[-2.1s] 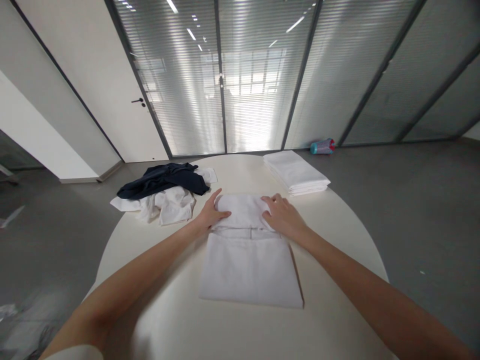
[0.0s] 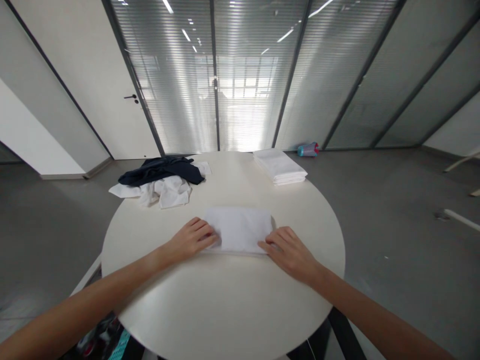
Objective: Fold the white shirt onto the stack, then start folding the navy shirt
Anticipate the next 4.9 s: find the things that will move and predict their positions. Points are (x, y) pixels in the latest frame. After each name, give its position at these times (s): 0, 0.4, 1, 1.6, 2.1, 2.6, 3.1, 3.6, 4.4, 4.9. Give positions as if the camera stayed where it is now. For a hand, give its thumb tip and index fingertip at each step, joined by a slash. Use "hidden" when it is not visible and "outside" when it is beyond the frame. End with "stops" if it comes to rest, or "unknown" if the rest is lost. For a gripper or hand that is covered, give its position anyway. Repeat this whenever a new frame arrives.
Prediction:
folded white shirt: (239, 230) (244, 238) (244, 238) (248, 210) (282, 158) (278, 162) stops
navy shirt: (161, 170) (161, 170) (161, 170) (161, 170) (161, 170) (161, 170) (161, 170) (168, 168) (216, 185) (219, 202)
left hand: (210, 239)/(214, 241) (235, 232)/(239, 211) (235, 252)/(243, 223) (225, 216)/(238, 217) (267, 156)/(274, 158) (276, 166)/(263, 159) (249, 177)/(249, 179) (164, 171)/(156, 154) (210, 181)/(209, 178) (205, 206)/(204, 209)
right hand: (267, 252)/(258, 249) (239, 218)/(234, 206) (248, 220)/(249, 211) (270, 206)/(264, 198) (295, 158)/(294, 157) (286, 162)/(284, 158) (271, 159)/(265, 153) (226, 190)/(221, 188) (235, 167)/(227, 170) (237, 199)/(232, 191)

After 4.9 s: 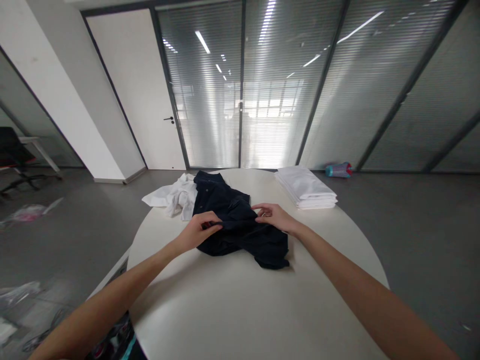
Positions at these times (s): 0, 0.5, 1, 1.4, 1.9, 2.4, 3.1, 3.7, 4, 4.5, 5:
navy shirt: (237, 221) (251, 233) (245, 229) (250, 229) (275, 235) (268, 251) (265, 242) (254, 239) (239, 291) (250, 277) (250, 280)
left hand: (223, 225)/(223, 228) (192, 223)/(195, 223) (231, 214)/(230, 202) (233, 199)/(236, 183) (228, 212)/(217, 234) (237, 233)/(232, 206) (231, 259)/(231, 239) (193, 208)/(197, 197) (156, 259)/(180, 232) (228, 233)/(238, 218) (185, 251)/(193, 244)
right hand: (256, 221)/(251, 211) (306, 247)/(306, 250) (260, 232)/(247, 217) (285, 216)/(272, 208) (328, 235)/(318, 229) (312, 243)/(299, 237) (324, 260)/(304, 246) (343, 266)/(316, 244) (321, 322)/(297, 293) (344, 233)/(339, 230) (376, 256)/(384, 252)

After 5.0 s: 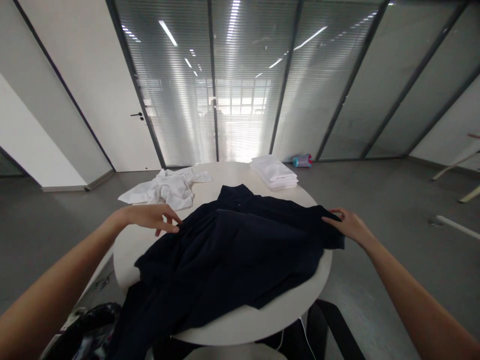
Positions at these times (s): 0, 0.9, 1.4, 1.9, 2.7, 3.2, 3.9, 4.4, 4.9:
navy shirt: (235, 256) (230, 246) (203, 205) hidden (225, 243) (224, 236) (224, 236) (227, 241) (228, 242)
left hand: (174, 231)/(181, 227) (193, 193)/(189, 189) (189, 153)/(160, 126) unknown
right hand: (323, 215)/(329, 212) (277, 188)/(278, 186) (259, 151)/(287, 123) (309, 56)/outside (247, 190)/(255, 177) (223, 179)/(226, 183) (224, 181)/(221, 178) (277, 201)/(281, 207) (282, 177)/(286, 181)

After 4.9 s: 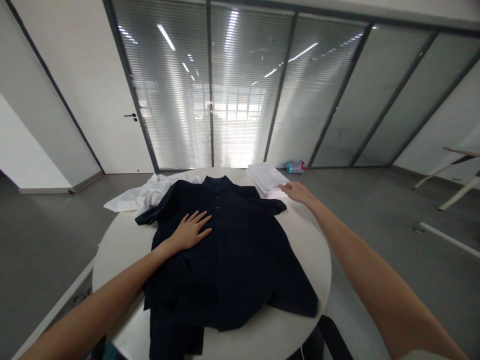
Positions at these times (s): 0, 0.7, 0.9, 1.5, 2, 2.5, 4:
navy shirt: (222, 254) (221, 253) (221, 254) (220, 245) (223, 269) (223, 269) (221, 264)
left hand: (210, 230)/(211, 216) (208, 227)/(208, 215) (187, 225)/(178, 235) (163, 304)/(160, 265) (152, 306)/(157, 293) (214, 224)/(214, 211) unknown
right hand: (278, 186)/(282, 190) (286, 199)/(289, 193) (286, 210)/(292, 218) (295, 245)/(287, 237) (296, 256)/(294, 243) (224, 217)/(225, 208) (276, 197)/(278, 187)

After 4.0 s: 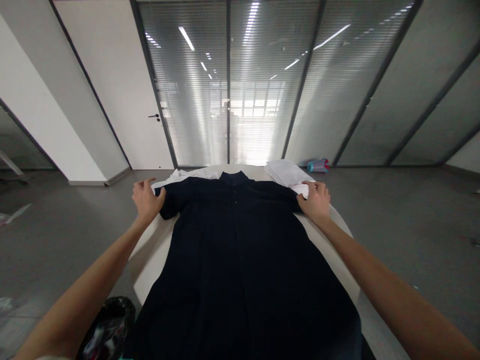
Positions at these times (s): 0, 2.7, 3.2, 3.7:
navy shirt: (239, 258) (240, 270) (241, 259) (242, 247)
right hand: (297, 195)/(300, 185) (363, 287)/(366, 301) (301, 203)/(307, 202) (256, 200)/(256, 194)

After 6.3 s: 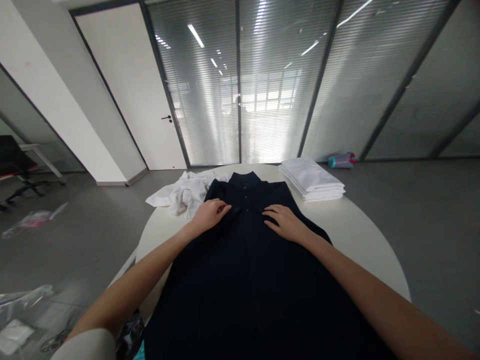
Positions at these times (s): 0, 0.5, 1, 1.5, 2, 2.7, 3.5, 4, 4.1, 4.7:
navy shirt: (251, 263) (250, 260) (250, 260) (250, 260) (250, 245) (249, 251) stops
left hand: (230, 207)/(229, 209) (227, 203)/(227, 192) (240, 212)/(238, 201) (233, 207)/(229, 197) (233, 171)/(238, 177) (234, 190)/(235, 185) (239, 192)/(243, 188) (238, 192)/(238, 184) stops
right hand: (265, 221)/(261, 216) (263, 222)/(259, 212) (259, 222)/(259, 208) (257, 207)/(262, 198) (259, 169)/(251, 175) (257, 188)/(256, 187) (243, 191)/(247, 184) (245, 191)/(255, 183) stops

